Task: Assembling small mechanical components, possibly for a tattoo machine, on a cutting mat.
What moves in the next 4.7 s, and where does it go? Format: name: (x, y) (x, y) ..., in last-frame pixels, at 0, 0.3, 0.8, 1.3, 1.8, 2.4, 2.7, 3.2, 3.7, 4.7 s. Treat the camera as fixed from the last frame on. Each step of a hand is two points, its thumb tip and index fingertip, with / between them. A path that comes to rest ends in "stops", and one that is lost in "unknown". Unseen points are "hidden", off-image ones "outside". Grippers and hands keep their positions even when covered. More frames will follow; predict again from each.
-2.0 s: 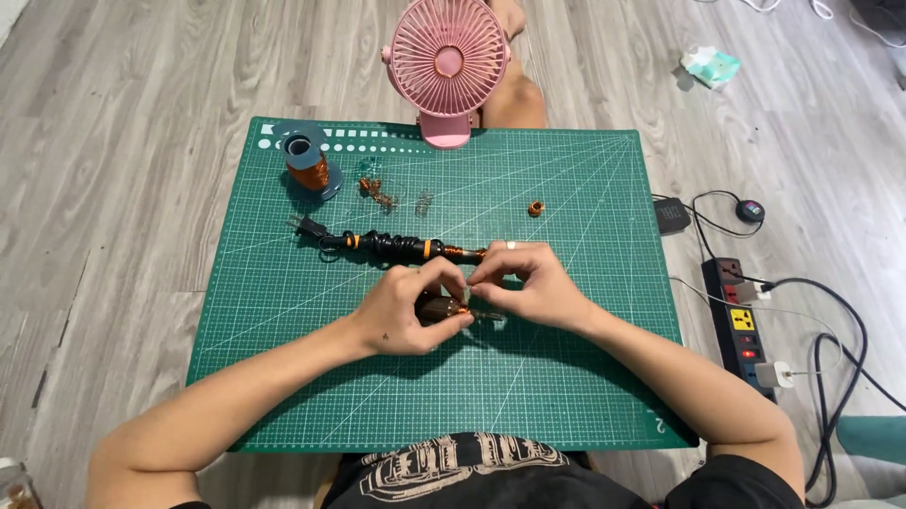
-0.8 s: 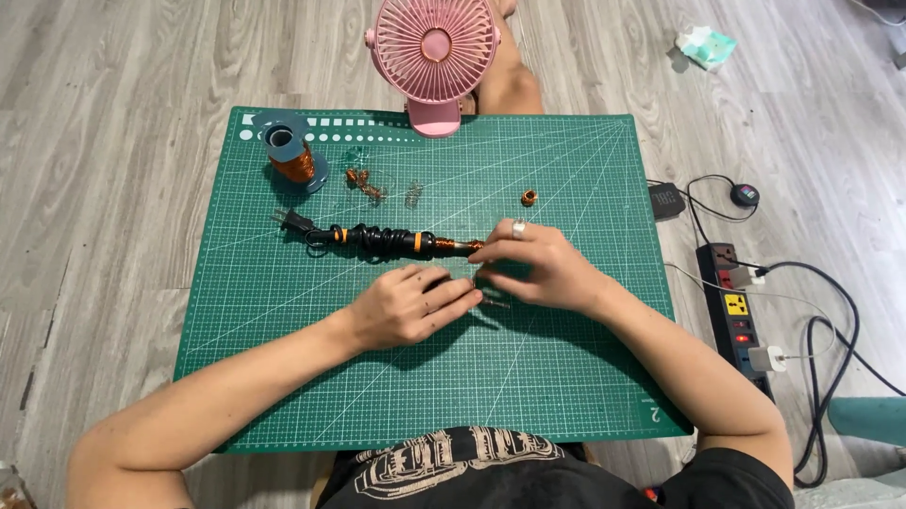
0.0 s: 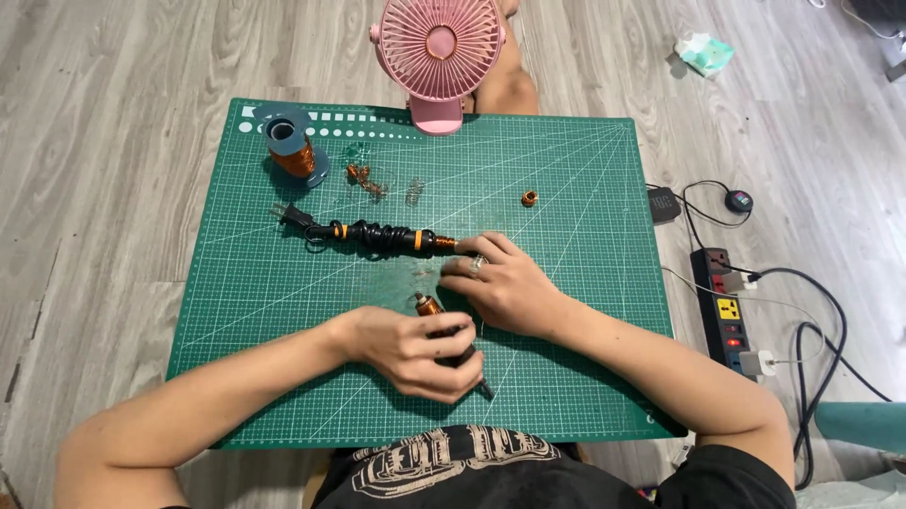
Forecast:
copper-wound motor armature: (449, 339) (457, 364) (457, 356) (461, 333) (458, 328) (457, 328) (453, 335) (448, 343) (448, 313) (435, 278)
thin curly copper wire strand: (426, 276) (444, 251) (480, 266) (471, 262) (462, 251) (437, 264) (458, 265) (448, 278) (478, 277) (491, 242)
left hand: (471, 373)/(475, 368) (472, 396)/(475, 388) (475, 383)/(486, 380) (480, 357)/(489, 352) (482, 348)/(484, 341) (481, 352)/(484, 347) (478, 362)/(485, 362) (477, 367)/(491, 371) (470, 318)/(482, 309) (458, 277)/(455, 258)
right hand: (451, 278)/(440, 280) (480, 257)/(462, 212) (506, 230)/(514, 183) (508, 230)/(514, 174) (505, 244)/(504, 198) (482, 305)/(475, 306) (502, 348)/(498, 341) (493, 353)/(488, 349) (479, 315)/(481, 308) (474, 286)/(465, 282)

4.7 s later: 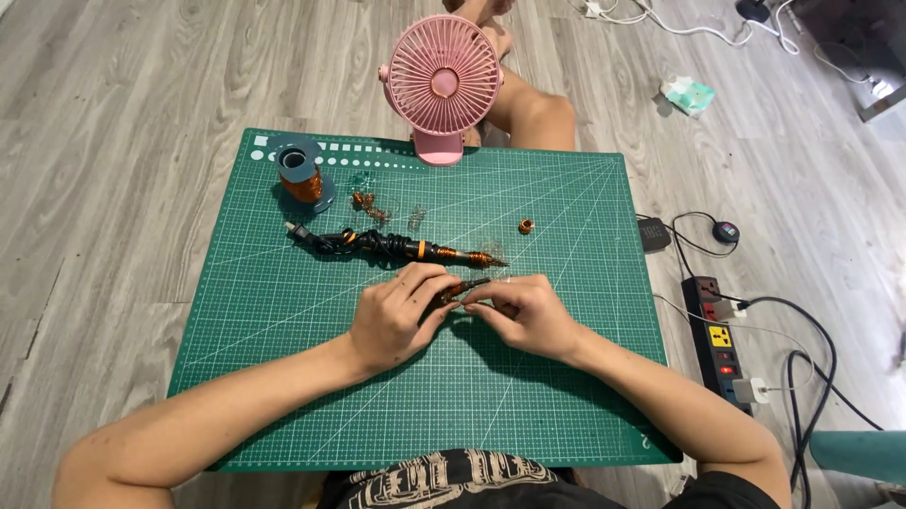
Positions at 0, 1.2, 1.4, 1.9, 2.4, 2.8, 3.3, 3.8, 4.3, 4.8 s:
copper-wound motor armature: (435, 300) (433, 303) (438, 315) (449, 328) (446, 325) (436, 305) (450, 327) (446, 325) (435, 302) (454, 323)
thin curly copper wire strand: (488, 266) (498, 283) (497, 275) (464, 295) (463, 298) (465, 304) (471, 301) (467, 304) (464, 296) (470, 291)
left hand: (457, 299)/(454, 281) (453, 300)/(453, 282) (456, 307)/(456, 290) (461, 321)/(463, 316) (460, 323)/(463, 317) (458, 304)/(455, 287) (459, 324)/(464, 315) (451, 315)/(464, 308) (449, 291)/(454, 279) (461, 320)/(472, 314)
right hand: (472, 308)/(463, 304) (472, 308)/(465, 303) (475, 298)/(470, 304) (474, 292)/(475, 292) (465, 304)/(463, 302) (472, 306)/(465, 308) (483, 296)/(482, 302) (467, 305)/(467, 305) (476, 299)/(465, 299) (481, 287)/(482, 294)

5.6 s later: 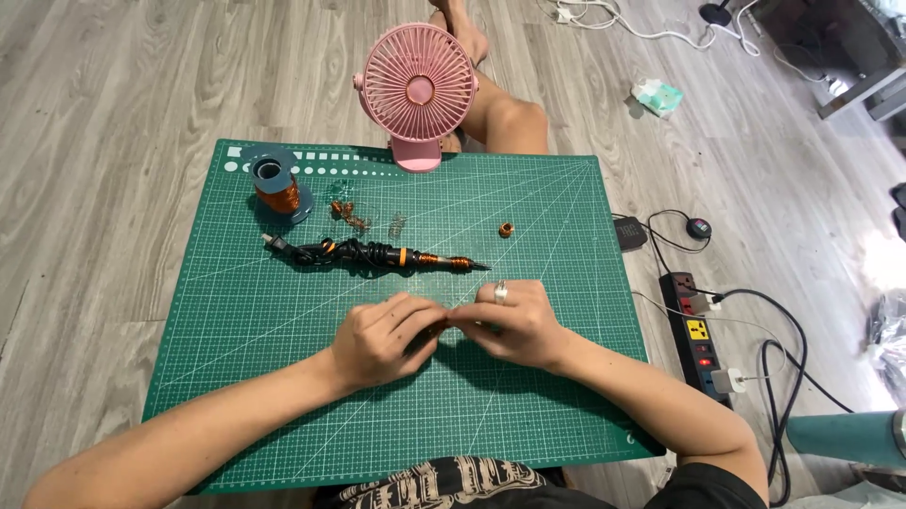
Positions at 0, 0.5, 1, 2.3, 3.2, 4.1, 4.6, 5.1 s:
copper-wound motor armature: (425, 332) (431, 331) (421, 325) (428, 343) (391, 283) (397, 290) stops
thin curly copper wire strand: (452, 314) (448, 304) (448, 310) (449, 316) (452, 280) (442, 293) (441, 293) (447, 298)
left hand: (440, 321)/(445, 307) (437, 326)/(444, 315) (434, 315)/(441, 305) (441, 343)/(446, 324) (403, 268)/(408, 257) (434, 294)/(412, 284) (439, 300)/(405, 285) (439, 305)/(405, 286)
right hand: (457, 312)/(455, 318) (450, 304)/(450, 304) (456, 306)/(452, 313) (457, 314)/(455, 316) (471, 287)/(464, 257) (446, 296)/(454, 284) (441, 292)/(449, 287) (448, 289)/(459, 286)

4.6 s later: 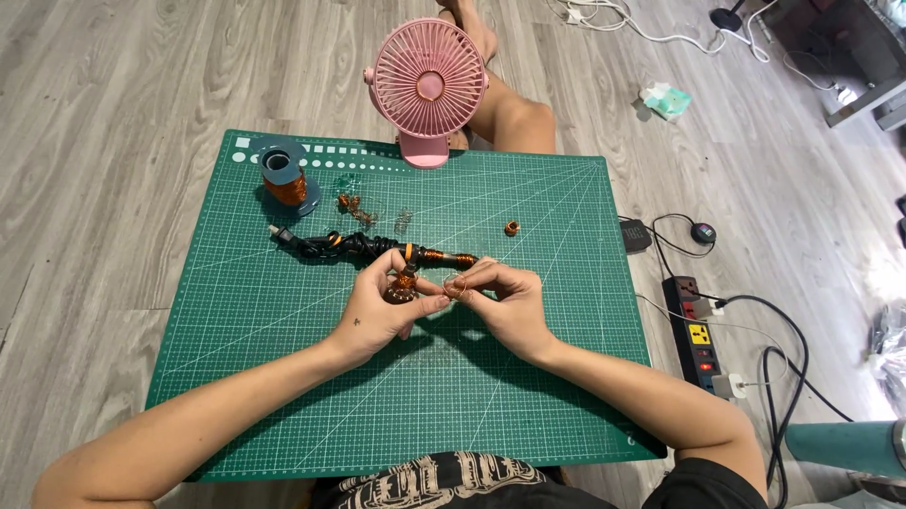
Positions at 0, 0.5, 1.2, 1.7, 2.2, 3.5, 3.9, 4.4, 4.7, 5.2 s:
copper-wound motor armature: (401, 293) (399, 289) (377, 277) (373, 277) (364, 269) (414, 317) (413, 317) (415, 316) (415, 318) (404, 307)
thin curly copper wire strand: (447, 293) (453, 298) (455, 287) (459, 275) (422, 304) (464, 337) (465, 318) stops
left hand: (445, 300)/(412, 284) (444, 305)/(412, 285) (420, 278)/(386, 268) (413, 272)/(385, 264) (401, 269)/(374, 260) (458, 345)/(431, 313) (458, 326)/(434, 316) (459, 336)/(427, 316) (461, 337)/(433, 320) (448, 326)/(415, 308)
right hand: (447, 292)/(455, 287) (454, 289)/(465, 287) (501, 267)/(500, 240) (523, 253)/(538, 254) (588, 232)/(604, 206) (508, 267)/(498, 260) (507, 269)/(496, 264) (497, 273)/(481, 275) (491, 285)/(470, 287) (507, 269)/(491, 264)

